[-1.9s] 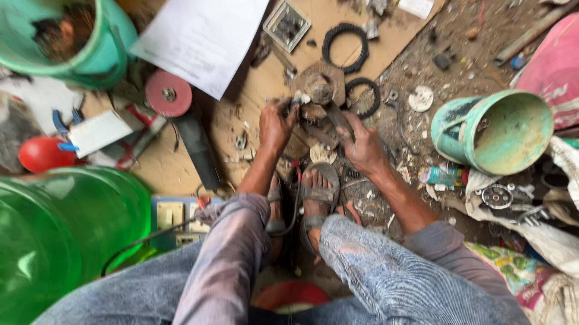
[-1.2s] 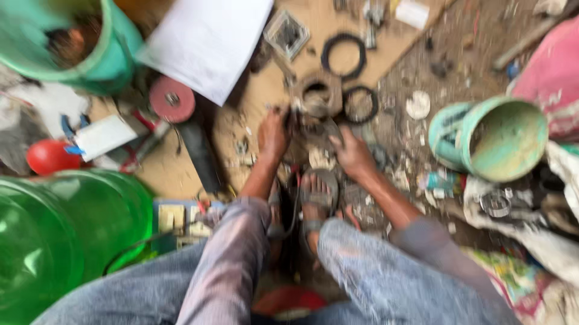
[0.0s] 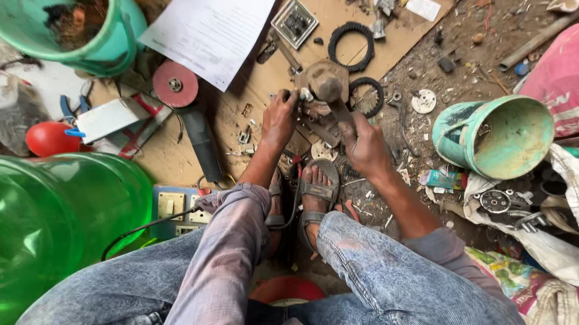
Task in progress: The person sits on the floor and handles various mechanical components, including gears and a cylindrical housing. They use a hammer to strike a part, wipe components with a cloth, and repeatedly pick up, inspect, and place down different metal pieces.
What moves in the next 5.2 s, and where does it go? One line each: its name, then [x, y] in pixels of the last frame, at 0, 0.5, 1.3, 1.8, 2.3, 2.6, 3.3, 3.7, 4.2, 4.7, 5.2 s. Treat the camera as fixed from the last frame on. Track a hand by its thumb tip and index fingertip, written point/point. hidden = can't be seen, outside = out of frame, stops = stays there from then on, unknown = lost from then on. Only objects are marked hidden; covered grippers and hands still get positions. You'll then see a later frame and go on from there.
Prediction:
hammer: [337, 106] [340, 103] [342, 102] [331, 98] [395, 116] [398, 117] [410, 120] stops
small metal and plastic part: [302, 96] [304, 95] [301, 84] [302, 77] [310, 87] [345, 101] outside outside outside outside [419, 324]
left hand: [293, 106]/[297, 91] [291, 107]/[296, 89] [297, 93]/[294, 83] [297, 90]/[298, 74] [309, 95]/[301, 83] [340, 113]/[338, 98] outside outside outside outside outside
right hand: [345, 127]/[346, 128] [352, 127]/[352, 123] [348, 119]/[350, 119] [338, 113]/[350, 117] [396, 130]/[402, 133] [401, 141]/[416, 138] outside outside outside outside/[380, 321] outside/[421, 311]

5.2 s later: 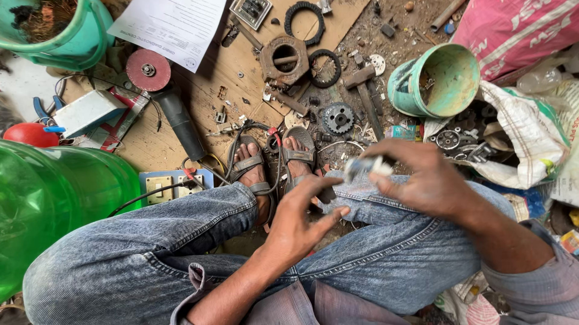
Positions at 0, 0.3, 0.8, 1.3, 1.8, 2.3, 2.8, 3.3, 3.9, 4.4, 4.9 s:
small metal and plastic part: [366, 169] [409, 137] [535, 112] [440, 150] [339, 105] [348, 112] [346, 92] [336, 83] [326, 84] [324, 84] [314, 68]
pink-handled pliers: [323, 170] [323, 170] [323, 170] [332, 167] [341, 164] [336, 152] [350, 129] [338, 128] [330, 127] [327, 129] [304, 108]
left hand: [349, 213]/[342, 181] [350, 234]/[347, 203] [346, 215]/[340, 193] [434, 168]/[433, 119] [342, 109]/[338, 104] [346, 111]/[350, 111] [353, 97]/[343, 92] [348, 92]/[334, 86] [336, 93]/[322, 84] [335, 95]/[320, 86] [334, 114]/[331, 124]
right hand: [373, 181]/[366, 159] [409, 150]/[413, 124] [462, 153]/[474, 121] [441, 169]/[434, 130] [366, 173]/[370, 164] [364, 170]/[369, 155] [369, 159]/[362, 130] [354, 150]/[343, 137] [348, 146]/[336, 136] [340, 143]/[334, 145] [330, 129]/[318, 125]

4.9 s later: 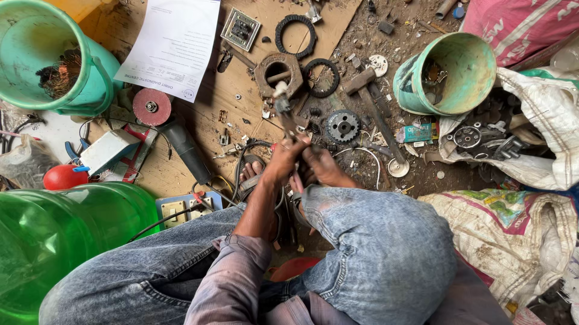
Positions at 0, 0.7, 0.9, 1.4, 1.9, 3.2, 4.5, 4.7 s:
hammer: [368, 100] [362, 98] [357, 95] [271, 80] [275, 66] [342, 95] stops
small metal and plastic part: [281, 96] [253, 87] [252, 82] [250, 82] [253, 79] [293, 115] [310, 157] [293, 124]
pink-handled pliers: [291, 128] [244, 114] [245, 109] [242, 108] [243, 104] [280, 126] [277, 160] [276, 163]
left hand: [308, 138]/[310, 146] [237, 119]/[231, 119] [236, 115]/[230, 116] [232, 109]/[223, 108] [231, 107]/[222, 106] [272, 134]/[264, 120] [291, 131]/[303, 133] [281, 124]/[296, 133]
right hand: [305, 155]/[296, 150] [369, 127]/[379, 120] [365, 123]/[372, 121] [285, 102]/[291, 103] [290, 96]/[296, 97] [306, 137]/[295, 93] [320, 172]/[303, 130] [293, 124]/[289, 102]

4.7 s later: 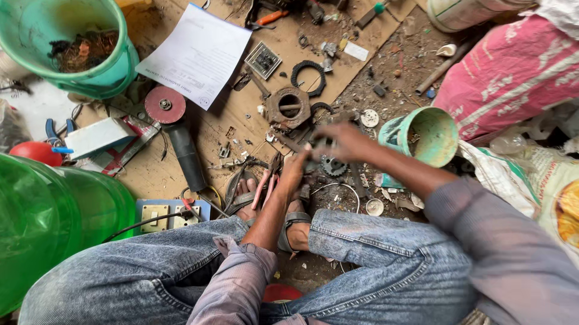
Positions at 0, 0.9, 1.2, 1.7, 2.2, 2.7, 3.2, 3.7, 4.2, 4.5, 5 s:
small metal and plastic part: [316, 151] [303, 138] [298, 134] [346, 168] [374, 241] [337, 242] [340, 247] [319, 237] [264, 194] [279, 196] [284, 198]
pink-handled pliers: [269, 179] [269, 179] [269, 179] [269, 179] [269, 179] [269, 179] [269, 179] [269, 179] [270, 183] [280, 177] [300, 163]
left hand: [304, 148]/[313, 160] [276, 150]/[272, 139] [297, 127]/[304, 121] [344, 168]/[354, 154] [370, 254]/[365, 220] [340, 260]/[332, 228] [340, 263]/[334, 228] [317, 239]/[317, 224] [256, 199]/[258, 182] [269, 200]/[275, 182] [284, 209]/[282, 191]
right hand: [320, 151]/[318, 131] [343, 88]/[343, 83] [434, 156]/[438, 152] [467, 181]/[467, 177] [392, 264]/[391, 236] [358, 247]/[351, 230] [358, 253]/[361, 244] [344, 243]/[346, 231] [272, 208]/[279, 202] [257, 194]/[261, 193] [304, 193]/[297, 194]

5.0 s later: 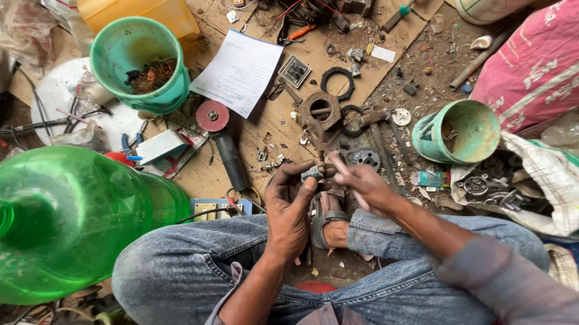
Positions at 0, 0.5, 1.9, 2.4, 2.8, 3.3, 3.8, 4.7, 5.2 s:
small metal and plastic part: [314, 172] [308, 171] hidden hidden hidden [276, 183] [307, 198] hidden hidden
pink-handled pliers: [331, 158] [339, 198] [303, 204] [321, 199] [384, 226] [461, 258] [400, 261] hidden hidden
white sack with blue stripes: hidden hidden hidden outside outside outside outside [458, 230] [483, 223]
left hand: [314, 181]/[312, 167] [311, 181]/[304, 170] [296, 178]/[297, 169] unknown
right hand: [335, 180]/[329, 182] [351, 235]/[330, 192] [329, 220]/[324, 208] [331, 214]/[329, 190] [319, 231]/[320, 226] [475, 266]/[468, 250] [420, 260]/[417, 257] [464, 280]/[465, 266] [492, 285]/[495, 276]

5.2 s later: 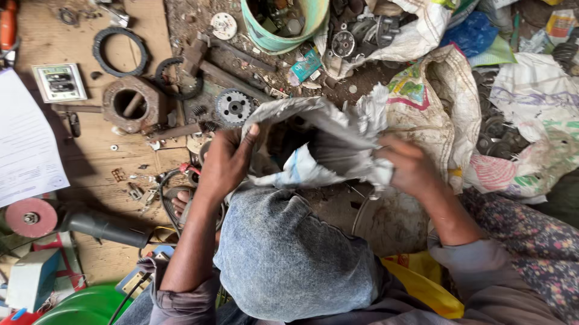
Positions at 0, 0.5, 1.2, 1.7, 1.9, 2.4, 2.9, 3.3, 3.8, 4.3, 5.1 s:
white sack with blue stripes: [317, 144] [310, 139] [300, 151] [304, 148] [299, 148] [299, 151] [260, 159] stops
round metal housing: hidden hidden hidden hidden hidden [325, 149] [369, 145] [354, 215] [203, 306] [208, 297] [222, 282]
left hand: [256, 128]/[247, 158] [257, 132]/[243, 159] [268, 151]/[259, 171] [276, 158]/[259, 177] [273, 157]/[259, 174] [276, 154]/[257, 172] [180, 134]/[187, 138] [267, 277]/[214, 217] outside/[175, 255] outside/[195, 233] [197, 279]/[224, 232]
right hand: [382, 162]/[377, 154] [299, 159]/[283, 153] [291, 161]/[287, 157] [292, 159]/[289, 153] [293, 159]/[291, 153] [326, 155]/[328, 141] [409, 150]/[409, 129] [438, 218]/[435, 161] outside outside [230, 319]/[187, 272]

